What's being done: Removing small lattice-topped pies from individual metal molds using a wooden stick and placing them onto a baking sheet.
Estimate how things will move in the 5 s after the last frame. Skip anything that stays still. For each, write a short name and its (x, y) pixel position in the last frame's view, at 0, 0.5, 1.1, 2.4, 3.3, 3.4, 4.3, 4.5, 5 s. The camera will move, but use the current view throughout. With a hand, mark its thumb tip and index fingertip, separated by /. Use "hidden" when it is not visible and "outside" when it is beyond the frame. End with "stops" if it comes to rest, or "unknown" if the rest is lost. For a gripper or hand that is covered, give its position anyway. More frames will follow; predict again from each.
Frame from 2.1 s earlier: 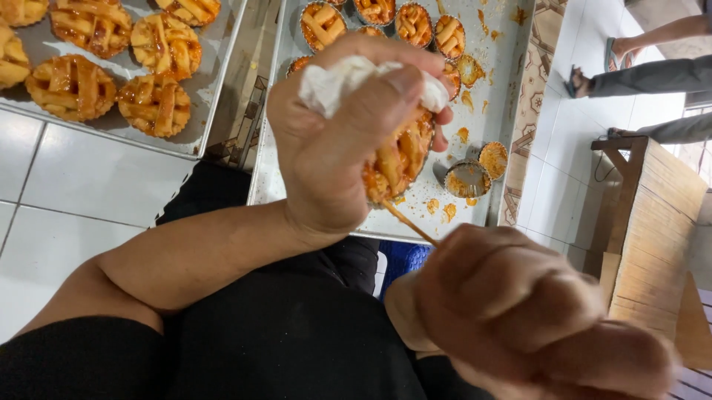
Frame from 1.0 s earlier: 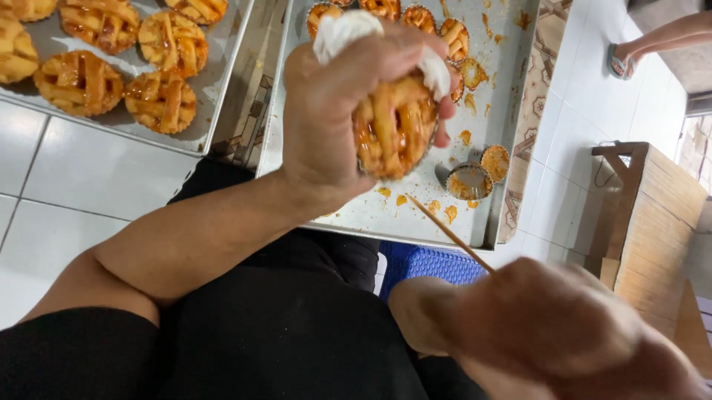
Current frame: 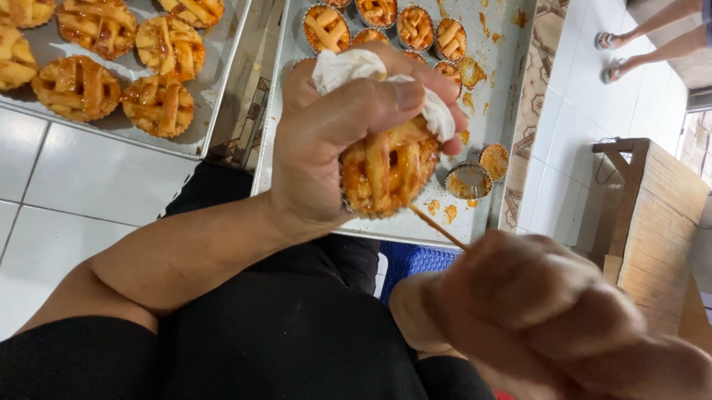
small lattice-topped pie: (388, 164) (384, 156) (388, 158) (391, 160) (392, 169) (390, 169) (391, 185) (397, 188) (401, 182)
fluted metal pie mold: (388, 168) (384, 159) (388, 161) (391, 163) (393, 171) (391, 171) (393, 185) (398, 188) (402, 182)
thin wooden stick: (443, 231) (463, 231) (473, 229) (456, 206) hidden hidden (464, 228) (454, 217) (481, 225)
crumpled white tissue: (362, 70) (364, 60) (374, 61) (409, 101) (385, 83) (382, 83) (381, 97) (385, 105) (391, 97)
left hand: (414, 91)/(441, 106) (403, 86)/(421, 108) (408, 88)/(404, 103) (386, 90)/(417, 110) (400, 96)/(433, 134) (394, 93)/(430, 136) (396, 114)/(439, 150) (390, 155)/(410, 142) (414, 117)/(359, 188)
right hand: outside/(570, 367) outside/(593, 383) (673, 393)/(613, 382) (695, 381)/(589, 315) (529, 173)/(519, 176) (685, 255)/(671, 191) (618, 379)/(612, 366) (690, 380)/(582, 325) (661, 390)/(618, 372)

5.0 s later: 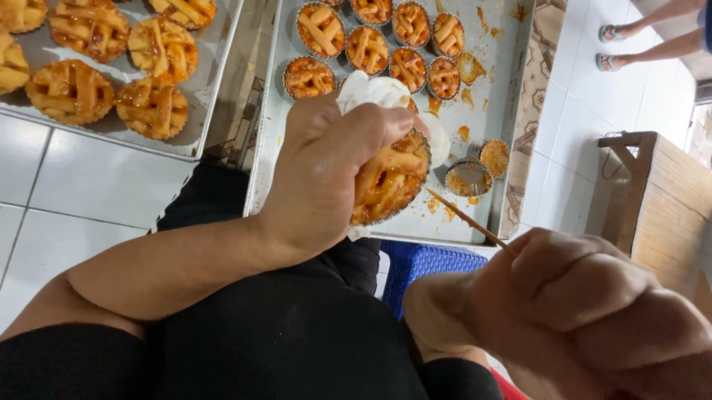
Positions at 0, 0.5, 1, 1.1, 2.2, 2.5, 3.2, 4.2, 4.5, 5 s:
small lattice-topped pie: (390, 180) (390, 186) (386, 191) (384, 193) (392, 199) (391, 197) (386, 202) (391, 206) (391, 205) (394, 219)
fluted metal pie mold: (392, 180) (391, 186) (389, 191) (386, 193) (393, 199) (392, 197) (387, 202) (392, 206) (392, 205) (397, 216)
thin wooden stick: (473, 222) (480, 232) (452, 218) (451, 218) (470, 225) (464, 221) (437, 209) (447, 208) (490, 238) (451, 213)
crumpled white tissue: (378, 93) (377, 102) (374, 113) (373, 111) (385, 118) (385, 118) (379, 125) (386, 132) (386, 131) (396, 147)
left hand: (402, 114)/(348, 187) (401, 150)/(426, 147) (397, 135)/(406, 182) (390, 140)/(397, 183) (414, 142)/(364, 193) (416, 142)/(359, 191) (415, 145)/(375, 198) (416, 153)/(378, 202) (416, 148)/(372, 197) (420, 166)/(385, 214)
right hand: (653, 392)/(614, 373) (617, 376)/(608, 380) outside/(577, 347) outside/(577, 341) outside/(618, 372) outside/(615, 364) (690, 364)/(572, 315) (695, 374)/(579, 316) (689, 388)/(625, 371) outside/(588, 331)

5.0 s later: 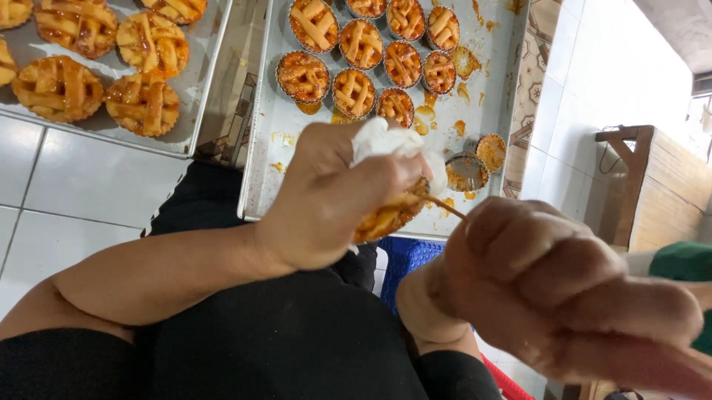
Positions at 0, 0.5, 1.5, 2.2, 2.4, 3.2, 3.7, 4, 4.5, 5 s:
small lattice-topped pie: (390, 214) (392, 211) (395, 219) (390, 218) (392, 223) (394, 228) (403, 231) (393, 224) (385, 226) (402, 210)
fluted metal pie mold: (393, 211) (393, 209) (396, 215) (391, 215) (394, 218) (395, 223) (405, 227) (393, 223) (385, 222) (403, 205)
thin wooden stick: (447, 208) (466, 213) (475, 225) (448, 210) (472, 222) (472, 236) (449, 223) (448, 207) (438, 205) (468, 198)
crumpled white tissue: (392, 141) (394, 139) (398, 139) (393, 143) (417, 175) (421, 177) (434, 193) (424, 185) (409, 173) (447, 158)
left hand: (416, 160)/(381, 209) (421, 160)/(363, 206) (404, 185)/(431, 163) (413, 151)/(418, 219) (409, 180)/(426, 148) (396, 187)/(416, 133) (427, 184)/(410, 176) (439, 153)/(396, 221) (392, 145)/(415, 108) (409, 168)/(416, 158)
right hand: (696, 392)/(585, 325) outside/(612, 361) (633, 387)/(613, 364) (673, 362)/(581, 312) (634, 372)/(615, 355) (612, 380)/(615, 366) (637, 373)/(582, 339) (703, 324)/(592, 294) (669, 271)/(602, 272) outside/(615, 290)

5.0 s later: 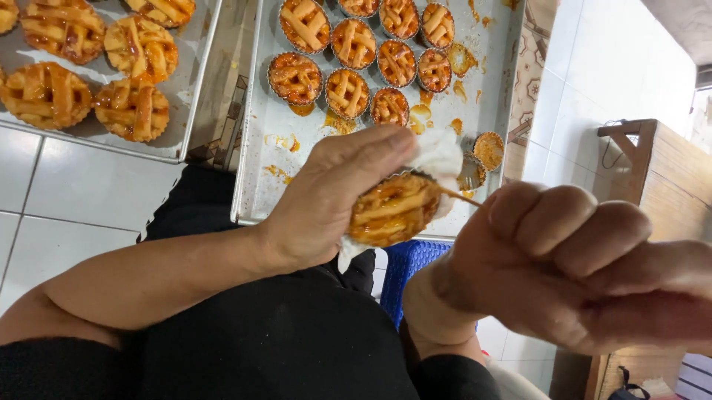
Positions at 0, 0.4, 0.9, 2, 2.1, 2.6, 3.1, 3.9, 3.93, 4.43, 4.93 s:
small lattice-topped pie: (393, 210) (381, 229) (383, 231) (388, 222) (388, 224) (384, 232) (387, 170) (387, 165) (387, 164) (405, 153) (402, 162)
fluted metal pie mold: (394, 204) (383, 223) (386, 224) (390, 218) (390, 220) (382, 228) (388, 170) (387, 166) (387, 165) (405, 150) (401, 163)
thin wooden stick: (458, 197) (457, 230) (431, 214) (472, 220) (470, 222) (442, 205) (449, 247) (429, 225) (430, 223) (468, 209) (455, 207)
crumpled white tissue: (437, 156) (422, 193) (425, 193) (438, 179) (438, 180) (429, 186) (435, 130) (436, 119) (437, 117) (438, 79) (436, 97)
left hand: (399, 166)/(406, 157) (390, 184)/(416, 140) (403, 176)/(432, 135) (423, 157)/(385, 206) (421, 161)/(396, 209) (410, 192)/(430, 186) (403, 88)/(433, 123) (392, 84)/(415, 114) (390, 85)/(413, 112) (380, 60)/(435, 93) (401, 82)/(447, 118)
right hand: (708, 331)/(609, 289) (670, 356)/(617, 344) (689, 374)/(590, 316) (672, 386)/(622, 337) (690, 398)/(618, 339) (683, 302)/(603, 273) (602, 355)/(614, 342) (669, 379)/(561, 340) (675, 381)/(566, 333) outside/(608, 294) outside/(601, 283)

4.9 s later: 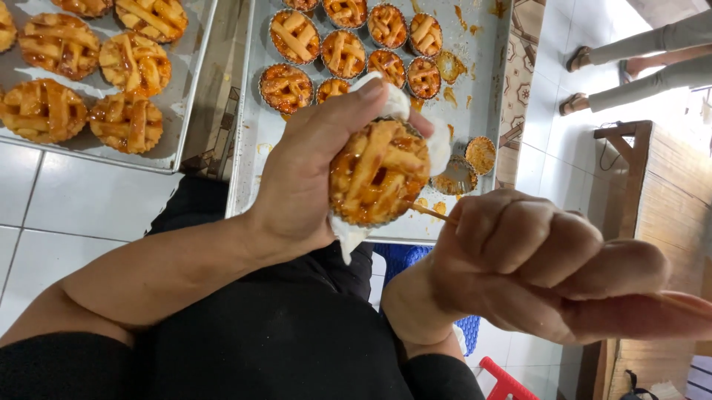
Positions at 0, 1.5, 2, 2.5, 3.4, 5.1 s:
small lattice-topped pie: (379, 172) (345, 136) (394, 154) (442, 172) (414, 156) hidden
fluted metal pie mold: (379, 173) (346, 132) hidden hidden (366, 108) hidden
thin wooden stick: (435, 214) hidden hidden hidden (359, 163) (359, 163)
crumpled white tissue: (409, 109) (352, 74) (431, 123) (475, 132) (368, 55) hidden
left hand: (374, 96)/(422, 128) (336, 106)/(356, 96) (448, 139)/(425, 154) (474, 155)/(462, 130) (341, 76)/(345, 33) unknown
right hand: (692, 330)/(574, 286) (434, 171)/(428, 162) (423, 188)/(418, 137) (424, 191)/(433, 172) (427, 177)/(433, 158) unknown

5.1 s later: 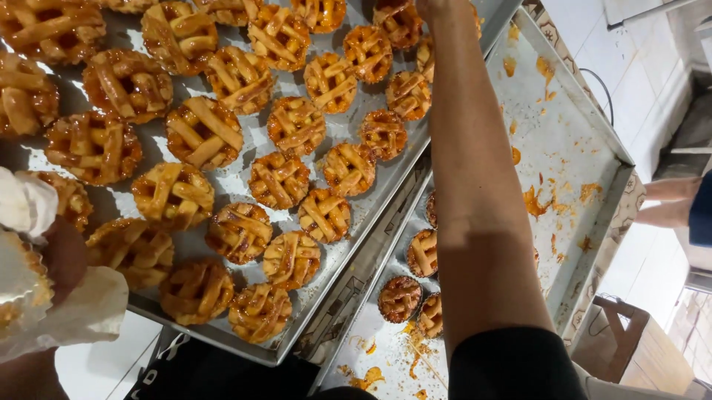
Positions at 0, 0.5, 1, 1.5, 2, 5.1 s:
fluted metal pie mold: hidden hidden (138, 261) (350, 271) (414, 303) (505, 180)
crumpled white tissue: hidden hidden (167, 278) (349, 337) outside hidden

